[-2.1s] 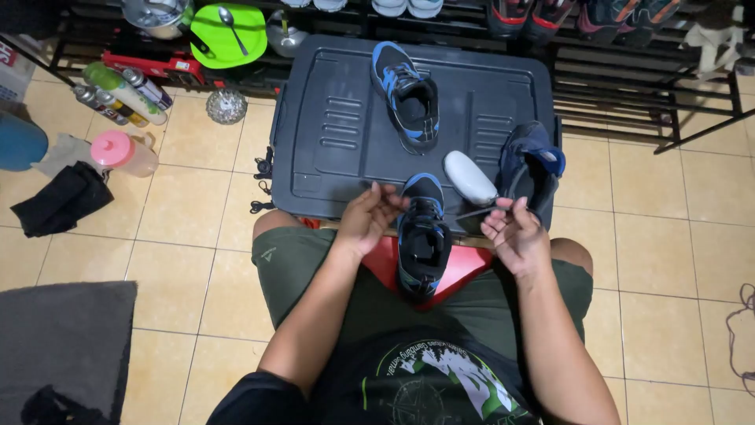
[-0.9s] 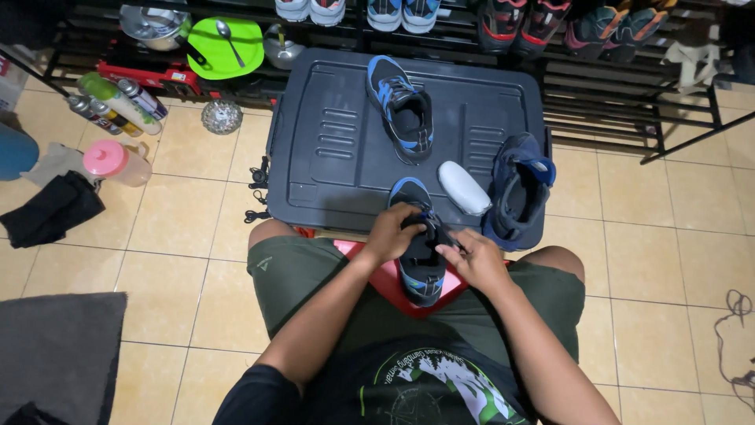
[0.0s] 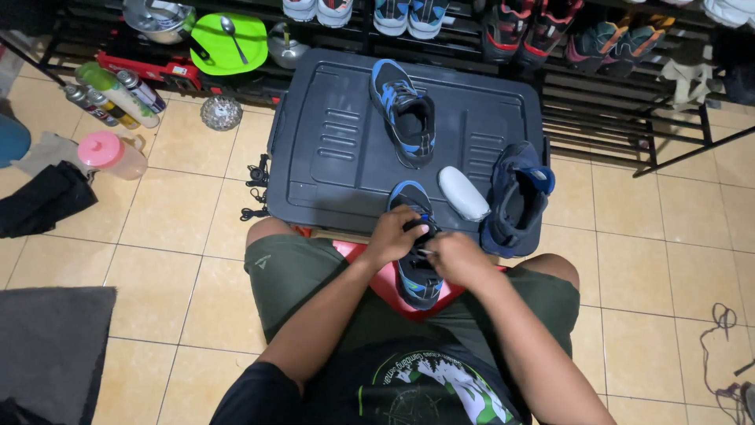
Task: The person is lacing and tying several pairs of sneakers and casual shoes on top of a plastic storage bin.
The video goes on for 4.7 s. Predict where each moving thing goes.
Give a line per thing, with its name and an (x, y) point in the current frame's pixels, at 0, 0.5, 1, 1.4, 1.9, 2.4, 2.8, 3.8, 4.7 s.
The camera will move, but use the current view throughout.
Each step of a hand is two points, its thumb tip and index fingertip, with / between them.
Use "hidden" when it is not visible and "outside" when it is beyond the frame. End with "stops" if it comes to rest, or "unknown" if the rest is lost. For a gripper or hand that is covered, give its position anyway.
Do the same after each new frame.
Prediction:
left hand: (427, 225)/(422, 220) (428, 227)/(423, 221) (429, 227)/(423, 221) (429, 227)/(422, 220) (429, 230)/(423, 223) (432, 237)/(426, 225) (402, 233)/(403, 229) (415, 257)/(413, 247) (416, 253)/(416, 251)
right hand: (429, 259)/(431, 259) (451, 235)/(449, 216) (438, 261)/(432, 246) (431, 246)/(436, 237) (434, 242)/(436, 218) (429, 240)/(440, 233) (432, 237)/(441, 234) (432, 239)/(439, 231) (430, 233)/(441, 227)

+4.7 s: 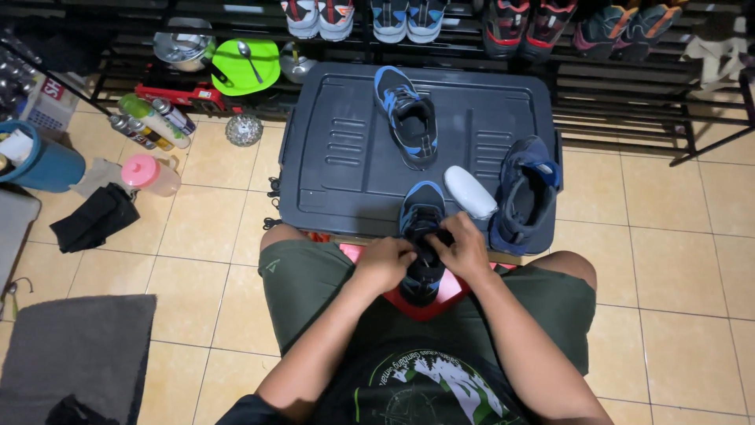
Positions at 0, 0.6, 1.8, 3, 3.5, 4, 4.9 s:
left hand: (414, 255)/(416, 252) (400, 232)/(406, 219) (414, 255)/(414, 221) (417, 245)/(413, 231) (416, 241)/(414, 232) (418, 241)/(411, 238) (420, 248)/(406, 230)
right hand: (430, 235)/(441, 228) (428, 237)/(441, 231) (429, 236)/(441, 232) (428, 247)/(441, 231) (432, 254)/(422, 251) (446, 253)/(439, 250) (456, 243)/(451, 240)

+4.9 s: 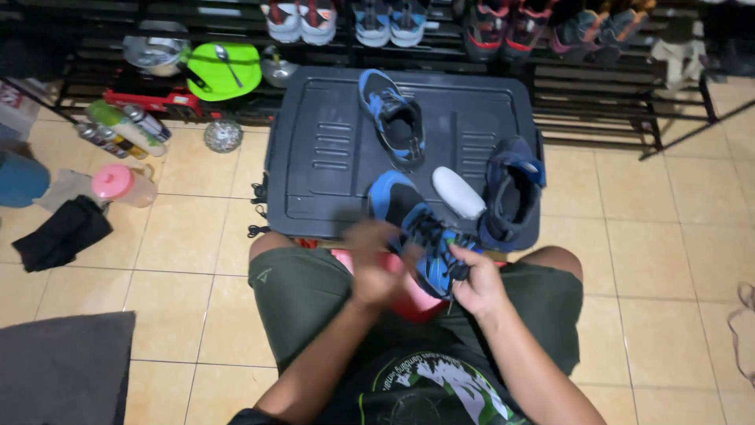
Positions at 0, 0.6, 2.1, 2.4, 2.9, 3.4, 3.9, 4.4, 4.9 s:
black and blue sneaker: (418, 231) (385, 230) (385, 232) (374, 230) (356, 175) (351, 136) (354, 135) (422, 70) outside
black and blue sneaker: (393, 117) (393, 117) (393, 117) (393, 117) (393, 117) (393, 117) (394, 111) (477, 45) outside
left hand: (414, 252)/(398, 236) (360, 232)/(389, 229) (363, 229)/(376, 221) (333, 213)/(362, 212) (351, 206)/(347, 205) (388, 232)/(364, 215) (396, 244)/(377, 236) (397, 226)/(375, 224) (398, 229)/(376, 230)
right hand: (446, 245)/(441, 242) (404, 299)/(411, 271) (402, 273)/(412, 268) (418, 268)/(415, 236) (383, 216)/(386, 191) (371, 179)/(374, 159) (372, 177)/(379, 157) (445, 127)/(459, 107) (486, 3)/outside

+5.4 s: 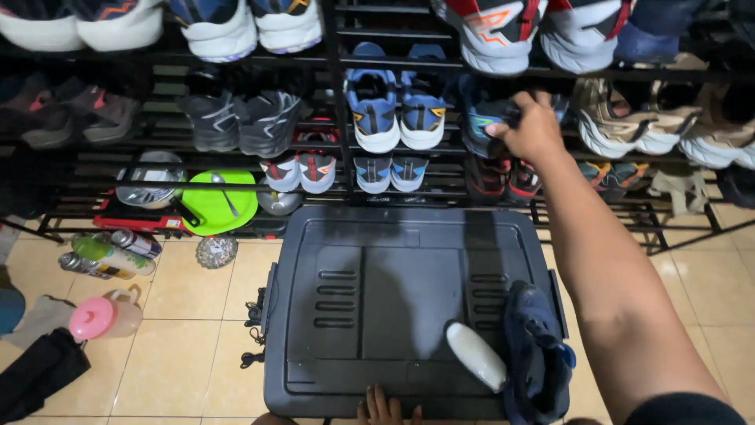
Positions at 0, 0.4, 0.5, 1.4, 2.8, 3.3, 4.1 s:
navy strap shoe: (536, 352) (536, 352) (536, 352) (533, 352) outside (427, 407) (544, 347)
left hand: (419, 402)/(396, 404) (418, 403)/(393, 400) (418, 404)/(393, 400) (412, 410)/(393, 409) (413, 424)/(405, 401) (407, 412)/(401, 389) (464, 401)/(447, 362)
right hand: (490, 129)/(510, 101) (490, 182)/(520, 139) (502, 250)/(513, 220) (541, 377)/(551, 370) outside outside/(462, 417) (539, 401)/(577, 373)

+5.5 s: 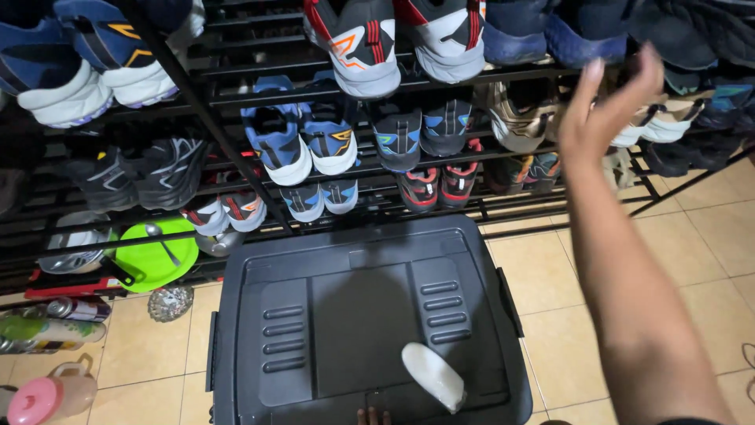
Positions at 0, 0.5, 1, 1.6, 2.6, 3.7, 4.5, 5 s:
white shoe insert: (433, 377) (433, 377) (433, 377) (433, 377) (433, 377) (433, 377) (433, 377) (429, 362)
beige sneaker: (517, 116) (511, 115) (508, 136) (378, 279) (363, 276) (363, 276) (340, 338) (301, 370)
beige sneaker: (562, 111) (562, 111) (562, 111) (562, 111) (552, 106) (449, 264) (440, 283) (440, 283)
right hand: (603, 65)/(646, 48) (506, 137)/(532, 112) (506, 182)/(531, 171) (373, 325)/(388, 304) (538, 112)/(583, 80) (458, 319)/(475, 312) (354, 402)/(351, 381) (429, 405)/(428, 367)

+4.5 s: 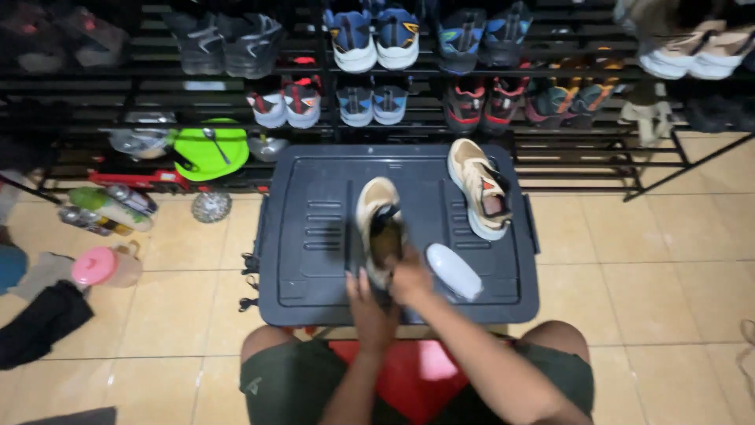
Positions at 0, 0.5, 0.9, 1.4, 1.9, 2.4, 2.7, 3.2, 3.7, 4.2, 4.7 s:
white shoe insert: (454, 272) (455, 267) (402, 258) (402, 258) (402, 258) (402, 258) (402, 258) (400, 261) (394, 253) (426, 268) (465, 358)
beige sneaker: (381, 230) (348, 245) (320, 246) stops
beige sneaker: (479, 188) (479, 188) (479, 188) (478, 247) (438, 344) (426, 358) (426, 361) (434, 384) (434, 384) (434, 384) (434, 359)
bundled black shoelace: hidden hidden hidden hidden hidden hidden hidden (467, 296) (479, 286) stops
left hand: (398, 297)/(362, 271) (364, 292)/(350, 280) (337, 301)/(315, 280) (420, 319)/(413, 302) (456, 342)/(455, 313) (432, 319)/(432, 317) (438, 323)/(433, 325) (402, 290)/(386, 290) (383, 290)/(383, 287) (436, 317)/(431, 311) (433, 318)/(434, 309)
right hand: (390, 278)/(388, 263) (454, 292)/(456, 263) (454, 234)/(472, 219) (472, 286)/(476, 278) (444, 389)/(444, 378) (429, 366)/(434, 366) (428, 359)/(431, 355) (473, 306)/(473, 297) (463, 304)/(467, 291) (439, 335)/(430, 298) (468, 404)/(472, 360)

